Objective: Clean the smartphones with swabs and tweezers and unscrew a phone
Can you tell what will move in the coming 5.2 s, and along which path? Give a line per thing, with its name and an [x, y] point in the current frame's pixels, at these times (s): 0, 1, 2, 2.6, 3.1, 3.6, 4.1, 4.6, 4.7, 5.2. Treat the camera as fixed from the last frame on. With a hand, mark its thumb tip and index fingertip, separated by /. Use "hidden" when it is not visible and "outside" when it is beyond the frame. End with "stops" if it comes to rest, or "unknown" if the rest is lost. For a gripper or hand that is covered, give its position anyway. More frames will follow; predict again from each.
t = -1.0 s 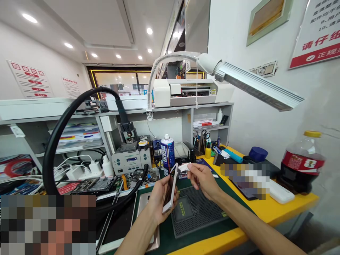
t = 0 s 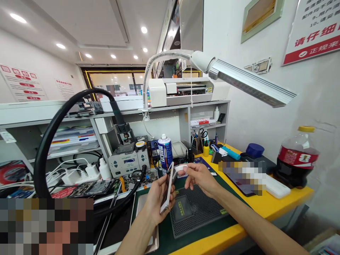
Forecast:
white smartphone: [167, 188] [171, 193] [170, 193] [171, 190] [170, 199] [172, 207] [171, 209] [171, 208] stops
small white cleaning wipe: [181, 169] [182, 168] [178, 175] [171, 203] [179, 182] [188, 176] [185, 177] [182, 179] [181, 179] [181, 175]
left hand: [169, 175]/[172, 183] [176, 178]/[177, 188] [174, 179]/[176, 189] [173, 177]/[175, 187] [174, 177]/[176, 196] [177, 181]/[181, 199] [176, 186]/[178, 205] [176, 185]/[179, 205] [176, 185]/[179, 205] [176, 182]/[178, 202]
right hand: [183, 167]/[179, 167] [184, 173]/[178, 164] [182, 183]/[173, 171] [178, 216]/[166, 204] [185, 192]/[175, 180] [195, 186]/[184, 174] [192, 186]/[179, 176] [186, 181]/[175, 185] [185, 181]/[177, 192] [186, 174]/[175, 179]

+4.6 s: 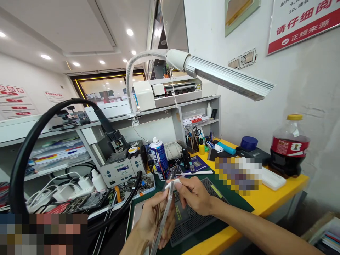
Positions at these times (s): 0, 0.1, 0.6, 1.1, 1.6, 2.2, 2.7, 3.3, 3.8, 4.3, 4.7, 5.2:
white smartphone: [163, 217] [162, 217] [161, 219] [165, 210] [166, 201] [161, 194] [162, 193] [159, 194] [159, 193] [159, 190] [161, 191] hidden
small white cleaning wipe: [173, 183] [172, 184] [173, 179] [175, 175] [177, 170] [174, 176] [170, 204] [172, 208] [153, 221] [154, 217] [164, 218] [173, 215]
left hand: [169, 190]/[171, 212] [169, 190]/[171, 213] [169, 187]/[170, 209] [169, 182]/[173, 201] [166, 179]/[178, 186] [164, 180]/[172, 179] [161, 182]/[169, 182] [153, 180]/[162, 184] [150, 180]/[163, 180] [153, 183]/[164, 178] [157, 183]/[168, 179] unknown
right hand: [177, 186]/[166, 190] [175, 186]/[169, 198] [177, 178]/[167, 184] [180, 179]/[170, 171] [181, 174]/[172, 167] [178, 183]/[169, 175] [176, 213]/[164, 202] [173, 221]/[168, 202] [156, 233]/[149, 210] [166, 225]/[151, 209] [175, 220]/[158, 209] [181, 222]/[167, 208]

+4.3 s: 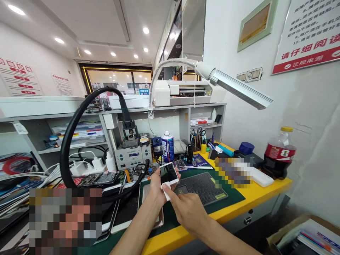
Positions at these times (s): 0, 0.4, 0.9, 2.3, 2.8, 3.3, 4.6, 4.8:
white smartphone: [168, 174] [170, 175] hidden [173, 177] [176, 181] [178, 181] [173, 175] [174, 175]
small white cleaning wipe: [166, 191] [175, 192] [182, 192] [174, 192] [175, 174] [178, 158] [184, 159] [185, 160]
right hand: [175, 199]/[164, 184] [182, 196]/[170, 185] [188, 198]/[178, 185] [183, 197]/[171, 189] [182, 178]/[172, 169] [182, 163]/[175, 158] [185, 156]/[184, 167] [186, 158]/[185, 169]

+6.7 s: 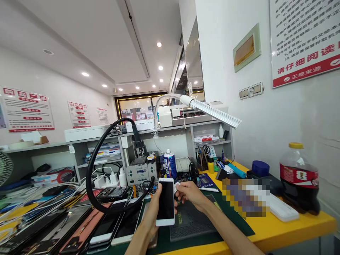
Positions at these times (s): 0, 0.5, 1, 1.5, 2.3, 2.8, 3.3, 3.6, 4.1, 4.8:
white smartphone: [166, 201] [166, 202] [166, 203] [166, 203] [164, 202] [164, 202] [164, 204] [166, 213] [166, 219] [166, 220]
small white cleaning wipe: [177, 186] [176, 188] [177, 187] [176, 187] [176, 187] [176, 187] [180, 186] [187, 203] [182, 241] [173, 237]
left hand: [162, 185]/[176, 195] [163, 185]/[174, 196] [166, 184]/[175, 195] [166, 184]/[176, 197] [165, 183]/[173, 192] [164, 184]/[172, 193] [162, 188]/[174, 194] [159, 200]/[172, 198] [161, 211]/[171, 204] [159, 211]/[171, 205]
right hand: [175, 185]/[177, 194] [175, 186]/[175, 192] [174, 185]/[175, 193] [175, 186]/[175, 190] [174, 184]/[175, 190] [176, 184]/[175, 189] [183, 184]/[179, 186] [190, 207]/[186, 202] outside/[181, 247] outside/[169, 240]

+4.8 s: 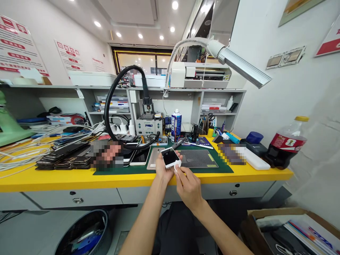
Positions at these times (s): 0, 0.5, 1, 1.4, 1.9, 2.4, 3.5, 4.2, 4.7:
small white cleaning wipe: [177, 164] [170, 167] [182, 162] [177, 169] [168, 168] [168, 154] [179, 142] [179, 163] [171, 170]
right hand: [178, 174]/[174, 164] [175, 175]/[168, 167] [184, 172]/[180, 163] [177, 176]/[174, 169] [172, 176]/[166, 170] [171, 160]/[166, 155] [181, 147]/[177, 143] [185, 171]/[178, 167] [177, 178]/[170, 172]

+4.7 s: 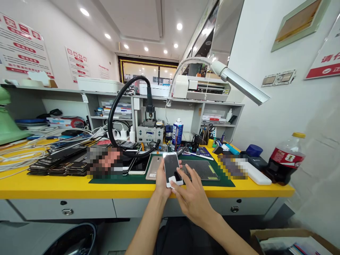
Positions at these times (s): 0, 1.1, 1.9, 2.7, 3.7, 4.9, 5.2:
small white cleaning wipe: [172, 181] [169, 174] [169, 155] [174, 184] [176, 167] [178, 154] [179, 160]
right hand: [178, 190]/[171, 183] [174, 182]/[167, 178] [172, 160]/[168, 158] [181, 194]/[174, 187] [180, 175]/[174, 172] [180, 156]/[176, 154] [183, 165]/[178, 164]

